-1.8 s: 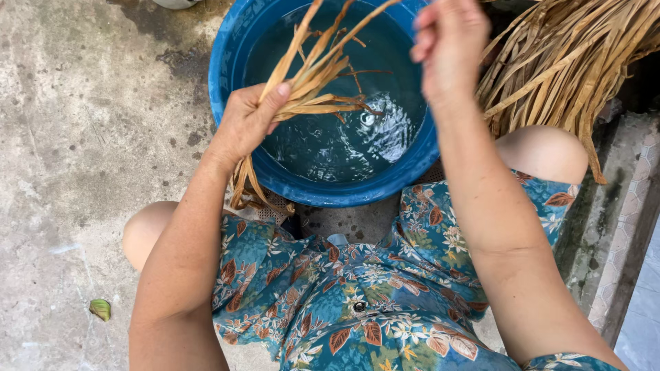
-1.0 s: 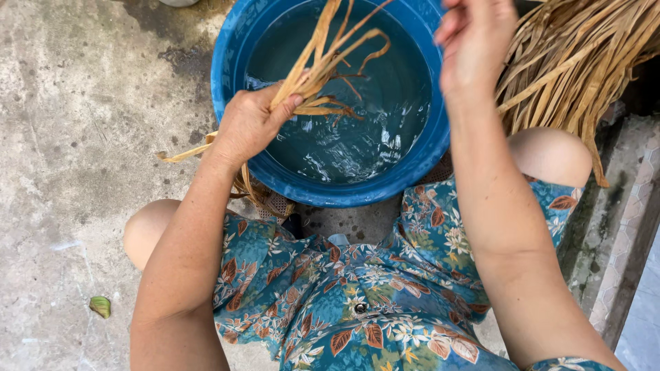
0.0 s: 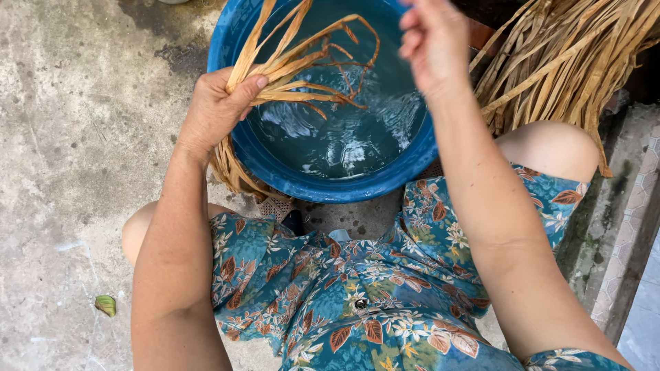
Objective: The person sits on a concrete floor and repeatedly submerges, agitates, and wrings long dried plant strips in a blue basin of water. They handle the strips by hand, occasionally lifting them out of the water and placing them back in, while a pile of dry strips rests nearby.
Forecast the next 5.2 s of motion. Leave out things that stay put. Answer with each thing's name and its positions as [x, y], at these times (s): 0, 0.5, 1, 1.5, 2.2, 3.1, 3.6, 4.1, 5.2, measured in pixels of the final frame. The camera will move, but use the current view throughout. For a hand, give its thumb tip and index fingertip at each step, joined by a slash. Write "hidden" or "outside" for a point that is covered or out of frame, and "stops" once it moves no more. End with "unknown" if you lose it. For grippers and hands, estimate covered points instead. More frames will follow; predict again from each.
bunch of tan plant strips: [258, 85] [271, 85] [224, 57] [276, 72] [278, 56] [219, 69] [305, 78] [325, 46] [320, 128]
left hand: [266, 82]/[267, 88] [277, 97]/[278, 82] [233, 61]/[232, 64] [287, 84]/[285, 71] [296, 64]/[291, 43] [220, 10]/[230, 30] unknown
right hand: [422, 1]/[413, 8] [331, 31]/[317, 41] [401, 8]/[386, 21] [364, 17]/[363, 30] [332, 31]/[323, 37] [362, 24]/[347, 23] [284, 83]/[288, 41] [335, 79]/[339, 30] [306, 126]/[307, 127]

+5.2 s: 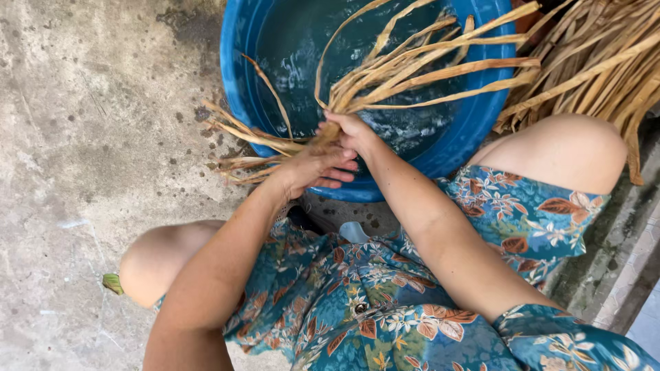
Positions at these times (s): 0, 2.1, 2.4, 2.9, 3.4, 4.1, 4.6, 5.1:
bunch of tan plant strips: [338, 113] [304, 46] [313, 41] [329, 81] [316, 84] [325, 90] [243, 82] [287, 78]
left hand: [350, 153]/[354, 154] [317, 65]/[305, 27] [321, 50]/[313, 35] [344, 102]/[337, 52] [346, 87]/[331, 60] [350, 98]/[335, 82] [264, 56]/[245, 58] [305, 58]/[282, 59]
right hand: [321, 108]/[321, 108] [384, 14]/[364, 30] outside/[382, 45] [351, 37]/[357, 67] [368, 16]/[366, 27] outside outside [325, 83]/[323, 59]

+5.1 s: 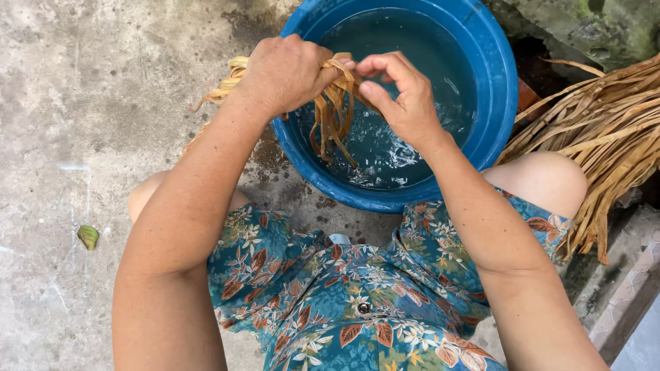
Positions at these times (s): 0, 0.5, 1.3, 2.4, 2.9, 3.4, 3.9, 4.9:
bunch of tan plant strips: [325, 82] [299, 63] [243, 48] [281, 63] [280, 63] [322, 86] [324, 76] [238, 39]
left hand: [345, 69]/[325, 67] [320, 55]/[300, 50] [257, 46]/[261, 28] [296, 56]/[292, 54] [295, 58]/[298, 51] [318, 92]/[322, 80] [324, 85]/[341, 68] [245, 23]/[249, 17]
right hand: [358, 90]/[361, 70] [378, 84]/[371, 81] [390, 86]/[384, 76] [391, 96]/[391, 90] [387, 94]/[380, 95] [361, 100]/[372, 83] [367, 98]/[375, 83] [488, 50]/[479, 52]

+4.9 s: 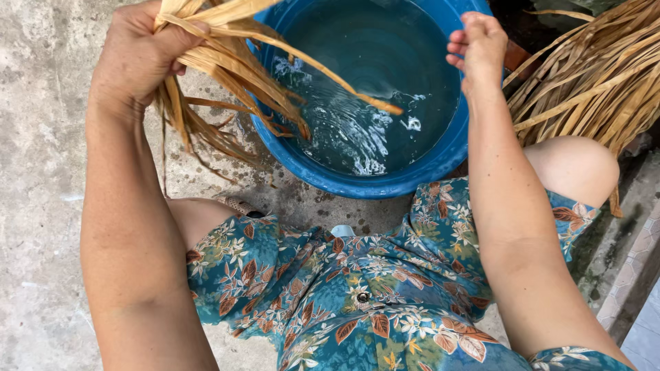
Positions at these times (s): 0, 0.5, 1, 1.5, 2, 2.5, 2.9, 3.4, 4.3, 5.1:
bunch of tan plant strips: [201, 46] [305, 58] [330, 94] [314, 90] [271, 85] [267, 80] [288, 70] [307, 87] [251, 61] [289, 79]
left hand: [205, 29]/[208, 21] [318, 62]/[319, 54] [342, 103]/[352, 89] [331, 94]/[337, 84] [284, 79]/[289, 70] [280, 71]/[284, 67] [298, 54]/[304, 53] [323, 75]/[323, 85] [261, 56]/[267, 51] [304, 79]/[305, 79]
right hand: [467, 13]/[457, 16] [368, 40]/[350, 48] [367, 39]/[354, 55] [409, 22]/[403, 35] [495, 2]/[483, 14] outside/[508, 11] [358, 55]/[338, 72] [365, 57]/[359, 67] [383, 54]/[372, 46] [357, 61]/[354, 76]

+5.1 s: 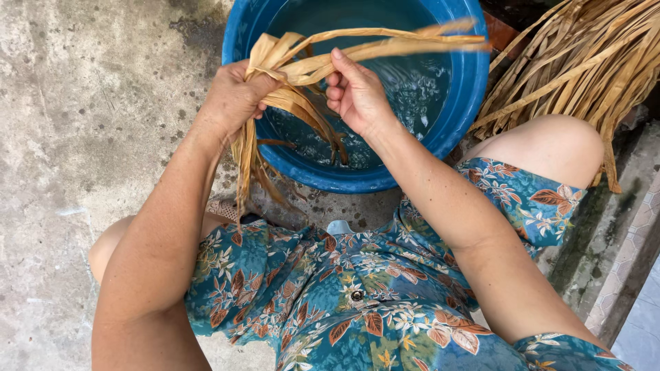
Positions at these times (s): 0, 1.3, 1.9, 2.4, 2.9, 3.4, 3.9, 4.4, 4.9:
bunch of tan plant strips: [270, 77] [256, 93] [238, 70] [279, 94] [294, 104] [266, 95] [245, 75] [286, 100] [254, 88]
left hand: [284, 77]/[285, 76] [265, 104]/[268, 90] [248, 55]/[247, 48] [303, 100]/[302, 88] [303, 117]/[302, 105] [277, 109]/[273, 101] [261, 63]/[262, 70] [300, 104]/[301, 101] [271, 101]/[266, 92]
right hand: [338, 53]/[337, 69] [439, 34]/[418, 45] [301, 88]/[287, 98] [318, 85]/[317, 97] [326, 80]/[321, 83] [408, 50]/[402, 55] [322, 80]/[309, 78] [309, 90]/[296, 91] [301, 104]/[299, 103]

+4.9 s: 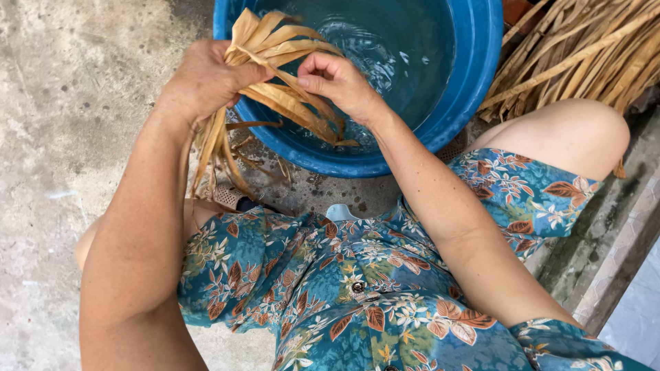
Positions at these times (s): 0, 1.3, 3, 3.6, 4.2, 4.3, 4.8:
bunch of tan plant strips: [250, 64] [255, 48] hidden [280, 23] [307, 54] [303, 47] [278, 48]
left hand: [267, 79]/[262, 69] [267, 29]/[270, 23] unknown
right hand: [300, 82]/[298, 81] [318, 56]/[287, 78] [477, 58]/[484, 42] [349, 14]/outside [316, 38]/[326, 46] [289, 58]/[315, 39] [283, 61]/[294, 41]

